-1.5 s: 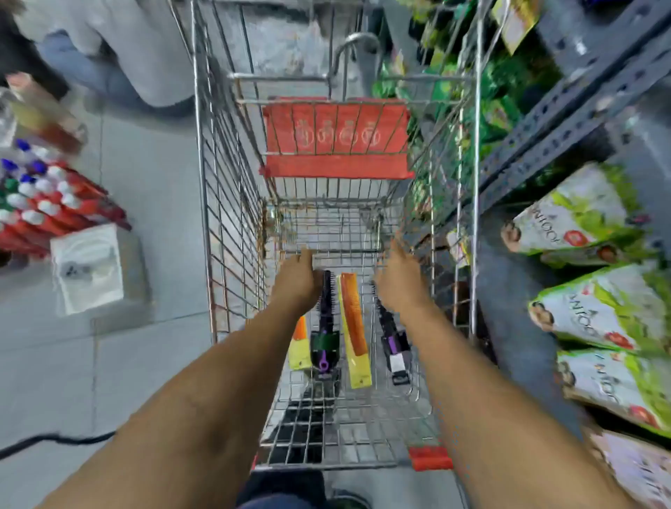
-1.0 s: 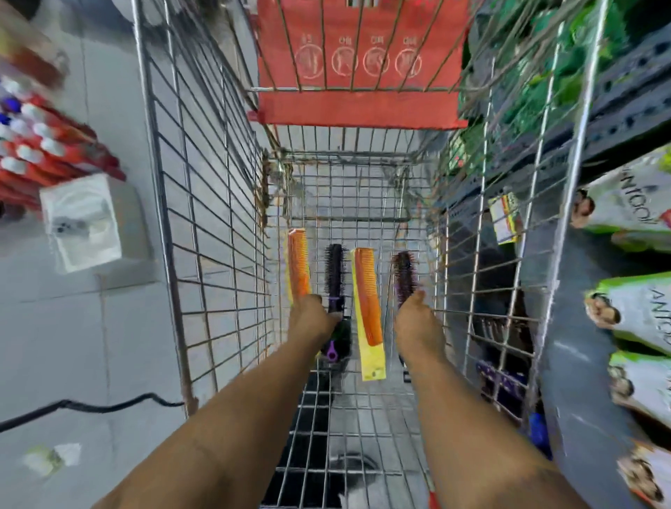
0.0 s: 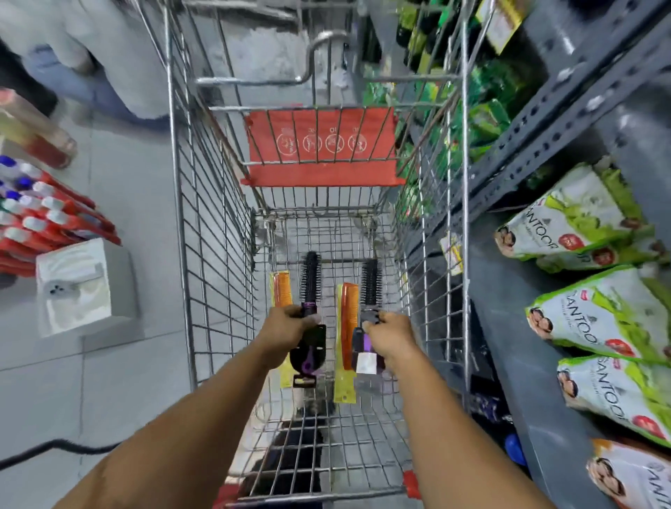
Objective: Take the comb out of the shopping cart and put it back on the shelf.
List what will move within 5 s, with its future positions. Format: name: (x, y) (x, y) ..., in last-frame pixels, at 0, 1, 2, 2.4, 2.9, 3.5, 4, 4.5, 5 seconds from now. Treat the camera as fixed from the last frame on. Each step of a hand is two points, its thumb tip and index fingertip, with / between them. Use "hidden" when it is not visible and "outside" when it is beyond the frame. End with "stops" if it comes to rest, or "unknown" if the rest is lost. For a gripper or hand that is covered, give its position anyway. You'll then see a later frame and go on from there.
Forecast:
black and purple hairbrush with green label: (309, 318) (665, 438) outside outside outside outside stops
black and purple hairbrush with white tag: (368, 315) outside outside outside outside hidden hidden hidden hidden
left hand: (321, 318)/(319, 321) outside outside outside outside outside outside/(629, 222) (311, 229)/(300, 226) (290, 330)/(288, 330)
right hand: (363, 325)/(370, 315) outside outside outside outside unknown

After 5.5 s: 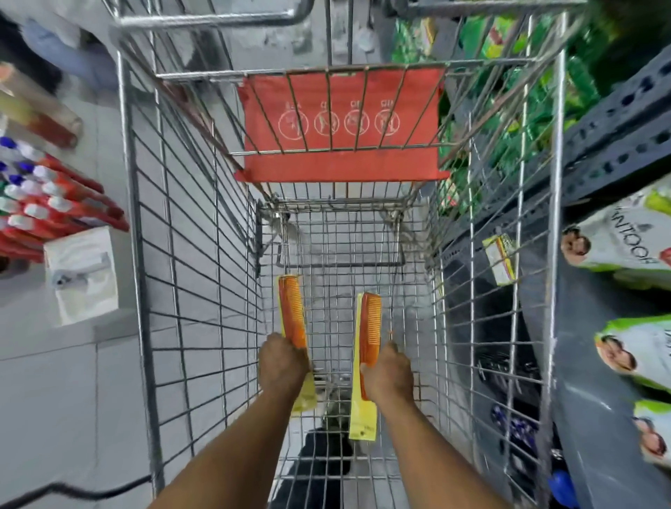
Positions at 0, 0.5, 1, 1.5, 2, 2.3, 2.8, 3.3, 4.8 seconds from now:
orange comb on yellow card: (297, 338) (296, 340) (296, 339) (294, 341) (331, 326) (368, 322) hidden hidden hidden
orange comb on yellow card: (366, 363) (367, 363) (367, 362) (383, 357) (408, 350) (451, 358) outside hidden hidden
left hand: (299, 349)/(291, 351) (303, 350)/(289, 349) (308, 346)/(293, 353) (308, 342)/(296, 347) (340, 329)/(331, 339) (385, 318)/(370, 328) outside unknown
right hand: (368, 364)/(383, 352) (368, 363)/(379, 356) (369, 362)/(379, 359) (384, 349)/(377, 351) (410, 344)/(403, 335) (453, 338)/(446, 350) outside unknown

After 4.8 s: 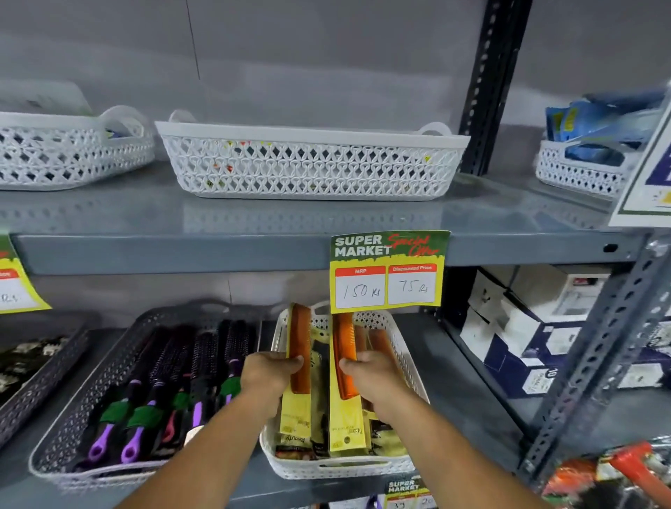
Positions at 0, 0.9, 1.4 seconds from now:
orange comb on yellow card: (298, 373) (300, 383) (296, 358)
orange comb on yellow card: (345, 376) (338, 390) (336, 392)
left hand: (307, 362)/(299, 362) (298, 383)/(293, 387) (295, 377)/(305, 371)
right hand: (341, 356)/(346, 357) (334, 379)/(343, 388) (338, 373)/(329, 350)

